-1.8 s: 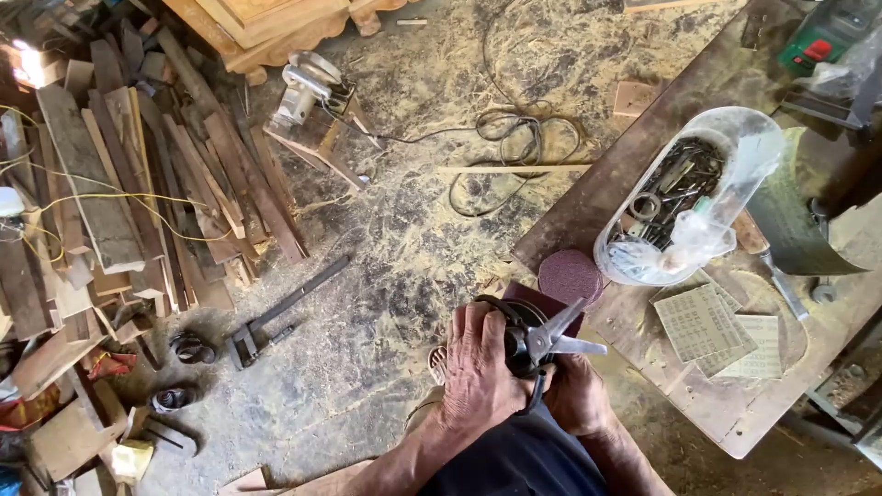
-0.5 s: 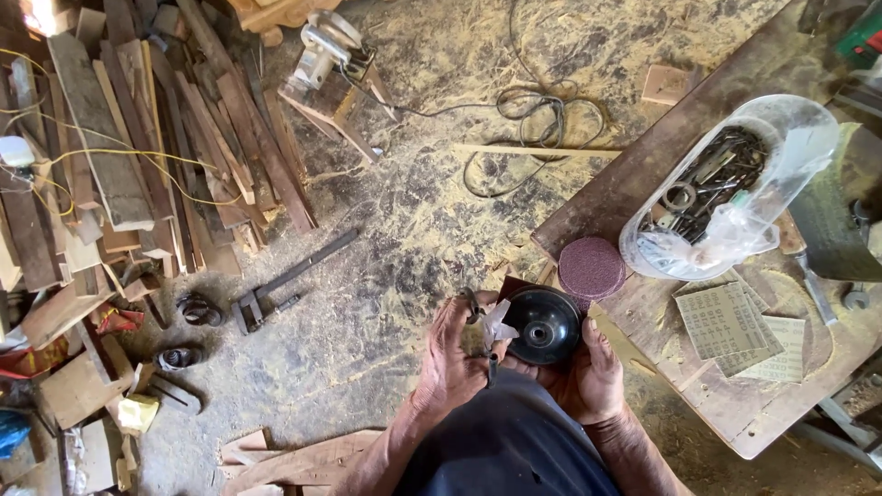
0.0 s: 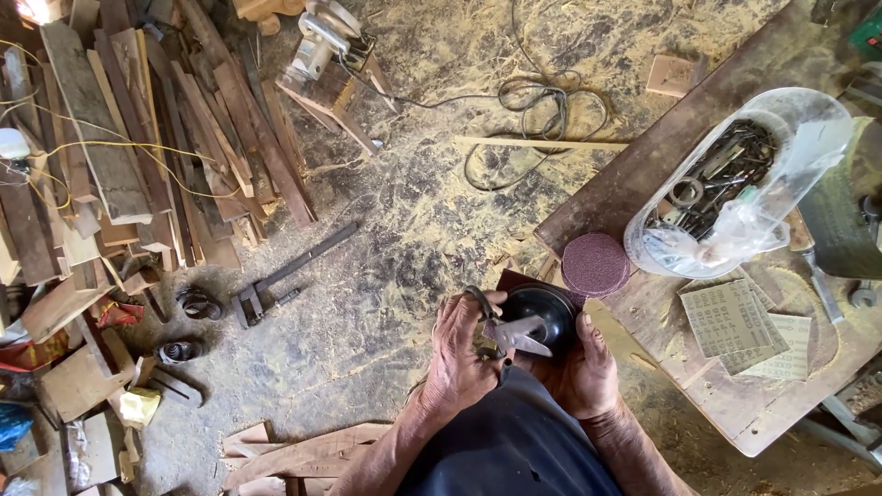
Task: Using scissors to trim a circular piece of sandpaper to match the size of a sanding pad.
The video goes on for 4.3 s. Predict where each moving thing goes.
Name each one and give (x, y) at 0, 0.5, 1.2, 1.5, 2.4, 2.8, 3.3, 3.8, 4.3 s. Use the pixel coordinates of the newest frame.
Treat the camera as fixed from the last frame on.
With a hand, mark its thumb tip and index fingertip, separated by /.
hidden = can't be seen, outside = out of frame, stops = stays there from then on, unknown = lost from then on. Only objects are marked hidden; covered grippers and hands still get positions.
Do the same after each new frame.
black-handled scissors: (502, 335) (525, 340) (512, 343) (518, 346) (466, 321) (491, 338) (484, 337) (480, 338) (477, 345)
black round sanding pad: (537, 321) (534, 322) (529, 322) (532, 323) (537, 323) (558, 323) (555, 328) (558, 330) (541, 349)
maroon sandpaper piece: (526, 282) (534, 288) (536, 292) (539, 293) (538, 297) (557, 297) (555, 304) (557, 307) (528, 329)
left hand: (508, 337)/(498, 295) (538, 339)/(504, 293) (526, 341)/(498, 298) (532, 347)/(500, 296) (498, 335)/(471, 316) (469, 355)/(477, 335) (467, 348)/(475, 336) (465, 341)/(465, 335) (463, 337)/(461, 334)
right hand: (581, 311)/(533, 299) (578, 316)/(532, 309) (569, 321)/(532, 311) (552, 347)/(544, 330) (521, 350)/(541, 304) (559, 354)/(571, 322) (553, 361)/(562, 317) (557, 363)/(567, 323) (537, 380)/(535, 340)

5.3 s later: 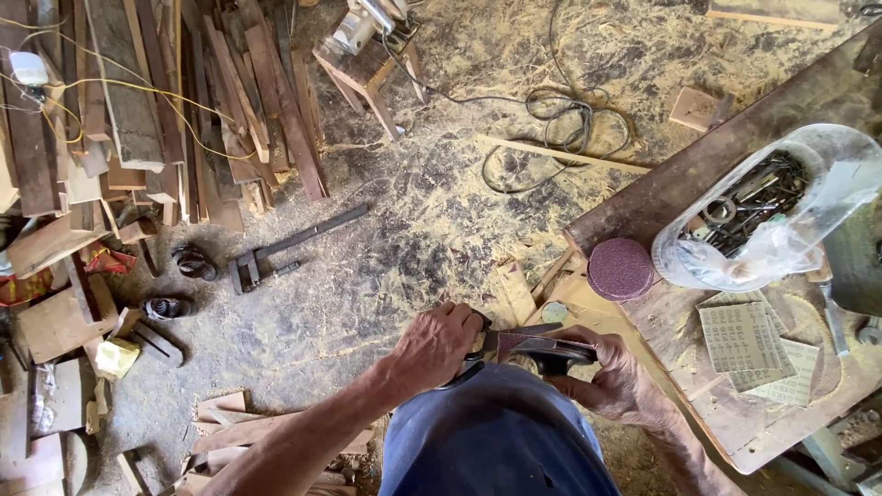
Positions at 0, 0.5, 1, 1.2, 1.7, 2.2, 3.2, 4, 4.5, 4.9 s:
black-handled scissors: (493, 342) (496, 325) (483, 309) (491, 319) (483, 321) (480, 327) (487, 333) (495, 311) (481, 306) (487, 312)
black round sanding pad: (554, 353) (533, 342) (546, 312) (560, 315) (552, 320) (553, 326) (541, 340) (526, 330) (544, 302) (554, 309)
maroon sandpaper piece: (537, 340) (528, 329) (549, 280) (564, 287) (544, 300) (543, 306) (529, 328) (523, 315) (541, 271) (561, 289)
left hand: (466, 326)/(468, 330) (510, 350)/(496, 338) (513, 322)/(495, 319) (481, 328)/(480, 319) (474, 322)/(470, 322) (474, 319)/(468, 321) (465, 323)/(466, 322) (505, 335)/(487, 331) (510, 313)/(499, 308) (466, 321)/(479, 307)
right hand: (545, 381)/(539, 344) (525, 368)/(519, 332) (541, 338)/(549, 288) (556, 344)/(568, 316) (550, 350)/(558, 304) (549, 354)/(549, 311) (529, 365)/(515, 337) (510, 360)/(505, 324) (541, 329)/(549, 289) (548, 340)/(560, 298)

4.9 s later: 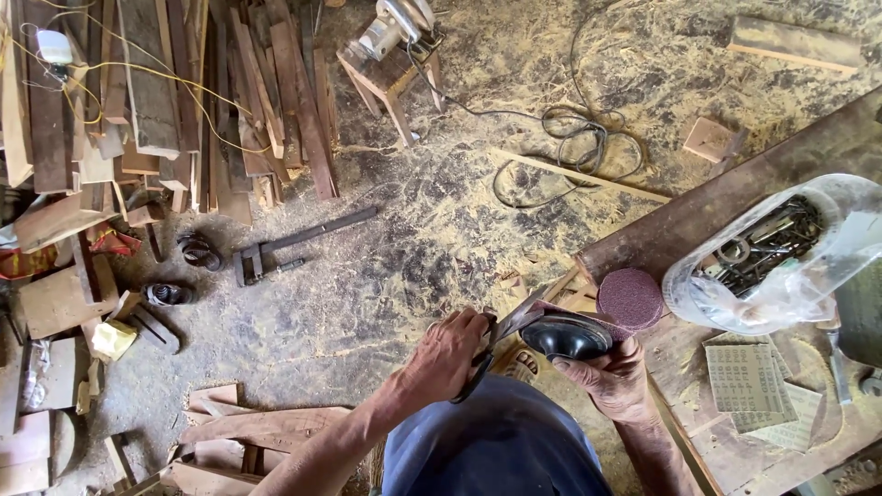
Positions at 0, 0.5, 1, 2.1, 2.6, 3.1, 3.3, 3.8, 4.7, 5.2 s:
black-handled scissors: (498, 333) (489, 337) (480, 345) (490, 350) (484, 332) (480, 327) (487, 329) (482, 332) (483, 336) (484, 340)
black round sanding pad: (565, 336) (555, 348) (554, 350) (542, 364) (529, 351) (543, 322) (550, 327) (543, 338) (538, 348) (540, 351)
maroon sandpaper piece: (573, 317) (563, 329) (551, 330) (533, 352) (527, 334) (542, 289) (547, 300) (537, 318) (523, 330) (522, 336)
left hand: (477, 341)/(490, 327) (486, 344)/(483, 335) (478, 344)/(468, 344) (473, 337)/(468, 340) (498, 349)/(486, 343) (502, 335)/(490, 326) (476, 333)/(477, 323) (473, 330)/(468, 324) (468, 322)/(461, 329) (475, 331)/(458, 338)
right hand: (557, 367)/(572, 325) (550, 376)/(555, 328) (550, 380)/(548, 332) (531, 387)/(523, 352) (521, 377)/(525, 337) (539, 347)/(564, 304) (545, 357)/(569, 306) (538, 368)/(550, 315) (529, 369)/(527, 324) (531, 369)/(520, 336)

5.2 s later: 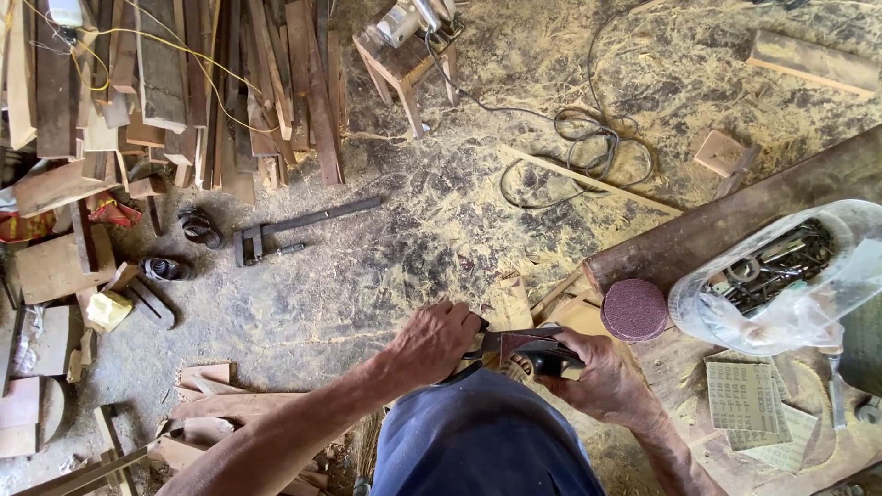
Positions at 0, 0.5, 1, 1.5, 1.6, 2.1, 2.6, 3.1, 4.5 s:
black-handled scissors: (488, 342) (492, 342) (492, 356) (494, 352) (493, 353) (495, 367) (507, 363) (470, 353) (455, 294)
black round sanding pad: (546, 358) (550, 355) (555, 361) (550, 360) (550, 363) (559, 371) (559, 377) (572, 359) (478, 320)
maroon sandpaper piece: (529, 342) (531, 341) (535, 351) (532, 346) (533, 350) (542, 360) (545, 367) (574, 340) (589, 336)
left hand: (480, 332)/(462, 338) (480, 329)/(473, 335) (489, 352)/(472, 355) (482, 351)/(474, 344) (480, 347)/(474, 347) (490, 357)/(479, 361) (482, 353)/(486, 350) (489, 357)/(483, 357) (458, 308)/(485, 294)
right hand: (536, 376)/(528, 342) (535, 378)/(533, 339) (542, 385)/(545, 343) (543, 383)/(537, 344) (545, 382)/(535, 347) (545, 388)/(548, 362) (546, 393)/(548, 357) (559, 383)/(559, 347) (613, 355)/(608, 347)

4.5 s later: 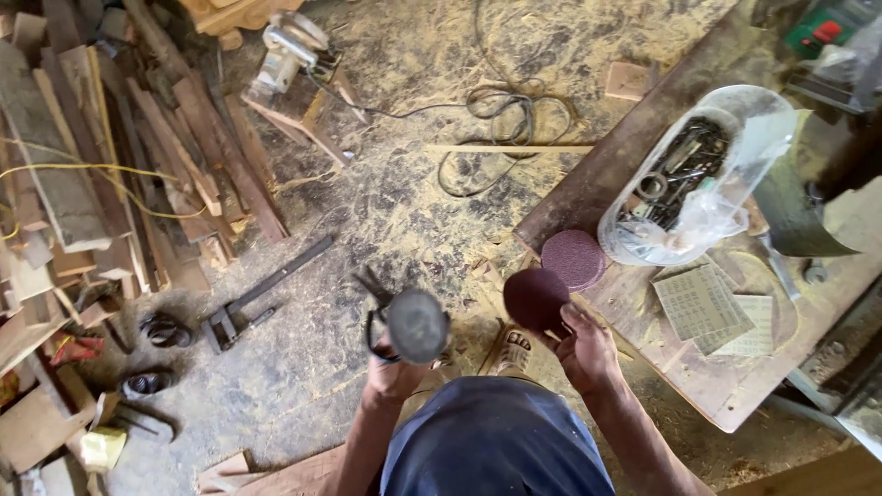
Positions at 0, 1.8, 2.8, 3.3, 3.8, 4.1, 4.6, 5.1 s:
black-handled scissors: (384, 309) hidden (585, 329) (581, 323) (566, 323) (532, 326) (560, 342) (503, 331)
black round sanding pad: (415, 325) hidden (595, 333) (583, 333) (587, 327) (587, 322) (589, 318) (560, 338)
maroon sandpaper piece: (536, 298) (572, 259) stops
maroon sandpaper piece with printed back: (692, 303) (717, 294) (637, 331) (624, 327) (616, 307) (616, 295) (613, 288) (574, 307)
right hand: (564, 307)/(558, 301) (727, 279)/(727, 267) (625, 347)/(613, 335) (613, 348)/(612, 350) (598, 344)/(607, 327) (624, 333)/(616, 299) (615, 330)/(607, 306) (586, 362)/(606, 316)

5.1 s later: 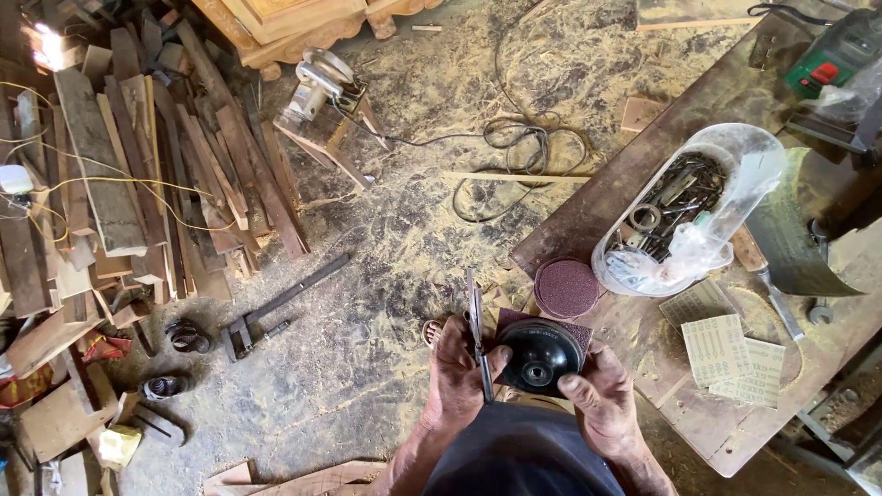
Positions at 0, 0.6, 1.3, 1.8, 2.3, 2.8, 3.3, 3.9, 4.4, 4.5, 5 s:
black-handled scissors: (480, 344) (457, 382) (492, 373) (487, 373) (479, 373) (477, 372) (481, 377) (444, 349) (473, 361) (472, 363) (467, 365)
black round sanding pad: (537, 357) (564, 342) (565, 360) (559, 364) (552, 372) (544, 371) (526, 379) (512, 351) (538, 341) (536, 346) (530, 351)
maroon sandpaper piece with printed back: (549, 325) (577, 315) (558, 337) (539, 345) (530, 354) (522, 360) (506, 367) (503, 313) (541, 316) (541, 320) (533, 330)
left hand: (507, 351)/(484, 343) (484, 393)/(481, 406) (469, 379)/(482, 370) (467, 369)/(473, 366) (456, 364)/(460, 367) (459, 362)/(454, 372) (455, 364)/(457, 371) (487, 359)/(478, 364) (464, 369)/(464, 359) (469, 371)/(464, 354) (465, 367)/(457, 361)
right hand: (566, 383)/(587, 338) (563, 368)/(584, 327) (565, 396)/(587, 346) (563, 395)/(579, 345) (555, 405)/(562, 353) (542, 405)/(535, 357) (524, 407)/(509, 378) (562, 378)/(538, 323) (540, 372)/(549, 327) (541, 379)/(548, 329) (533, 383)/(534, 334)

